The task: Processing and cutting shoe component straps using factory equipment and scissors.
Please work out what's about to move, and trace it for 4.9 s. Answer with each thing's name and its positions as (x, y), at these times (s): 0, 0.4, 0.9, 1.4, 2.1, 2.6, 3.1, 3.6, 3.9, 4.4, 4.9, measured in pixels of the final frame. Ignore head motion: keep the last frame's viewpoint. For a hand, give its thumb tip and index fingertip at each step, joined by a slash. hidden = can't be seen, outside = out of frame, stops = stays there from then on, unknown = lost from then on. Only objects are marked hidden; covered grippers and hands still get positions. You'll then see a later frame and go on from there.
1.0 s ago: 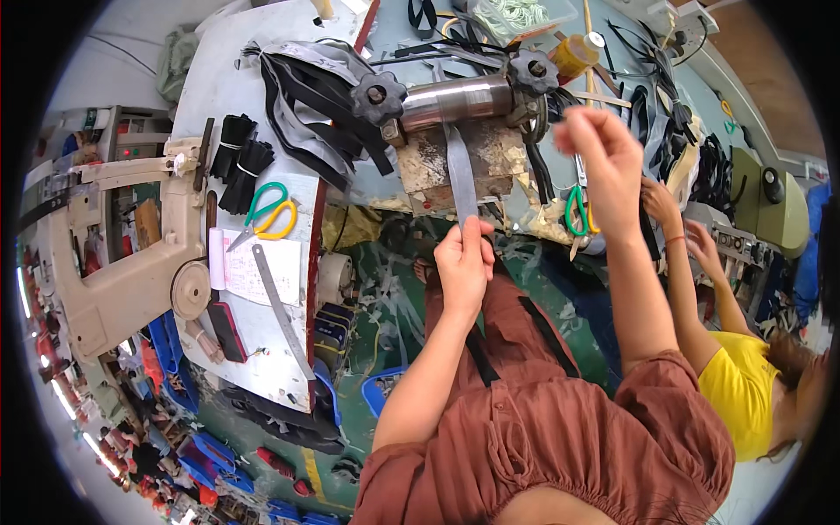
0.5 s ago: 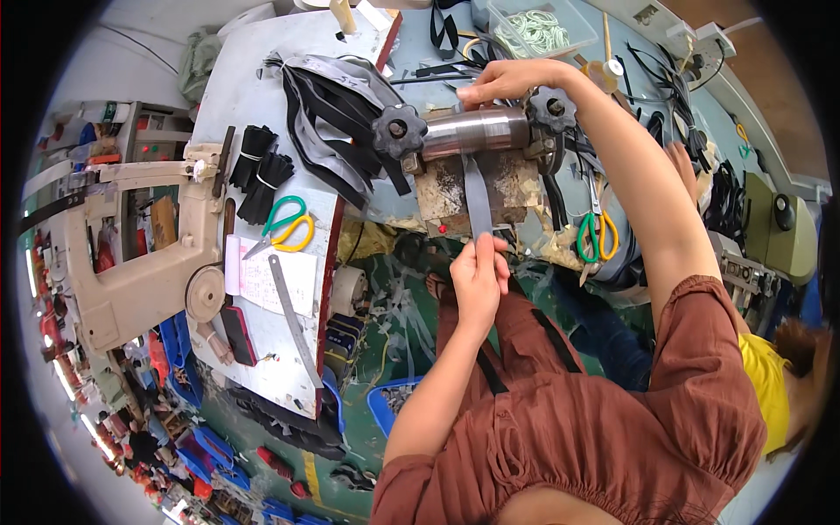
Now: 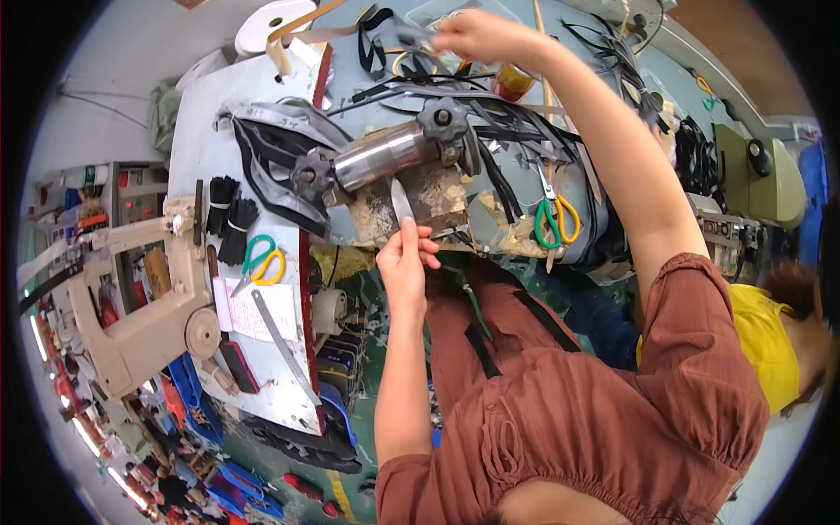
narrow gray folded strap: (415, 42) (468, 88) (383, 71) (383, 71) (383, 71) hidden hidden hidden hidden hidden hidden
tied bundle of gray and black straps: (278, 151) (278, 151) (304, 152) (245, 134) (256, 120) (285, 137) stops
wide black strap with gray backing: hidden hidden hidden hidden (237, 154) (206, 129) (161, 222) (197, 315) (126, 322) outside (327, 489)
light gray backing strip: hidden hidden hidden hidden hidden hidden hidden (308, 315) (460, 270) hidden hidden
left hand: (413, 223)/(430, 234) (322, 228)/(329, 234) (251, 113)/(252, 119) (213, 117)/(216, 113) (210, 104)/(222, 103) (184, 148)/(225, 119) (179, 259)/(160, 217) (133, 315)/(137, 291) unknown
right hand: (436, 54)/(442, 62) (516, 146)/(521, 131) (409, 64)/(408, 48) (232, 165)/(243, 152) (225, 150)/(237, 161) (222, 157)/(231, 170) (156, 243)/(155, 218) (357, 310)/(334, 308) (544, 291)/(541, 287) (419, 415)/(386, 370) (386, 498)/(372, 521)

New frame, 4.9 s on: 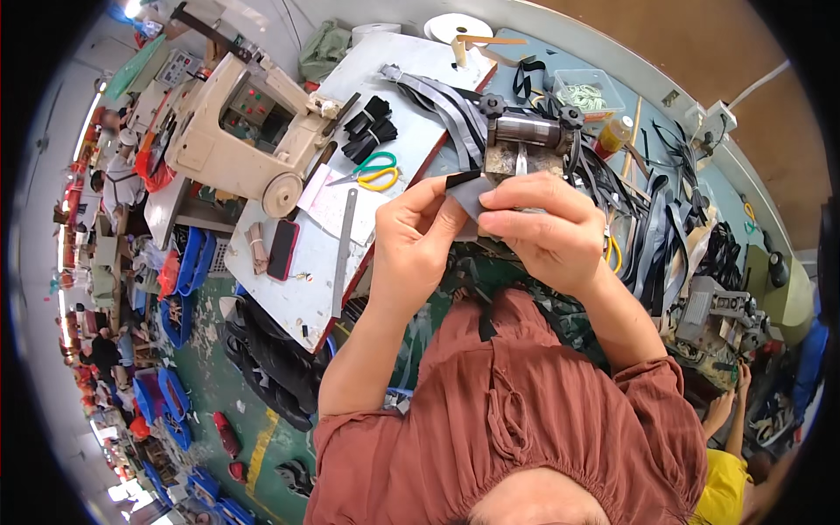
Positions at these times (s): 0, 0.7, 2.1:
wide black strap with gray backing: (465, 188) (293, 167) (461, 234)
gray backing strip: (474, 199) (559, 312) hidden
left hand: (459, 197)/(474, 178) (233, 134)/(248, 119) (456, 233)/(466, 220)
right hand: (501, 222)/(493, 214) (586, 336)/(587, 337) (603, 267)/(610, 262)

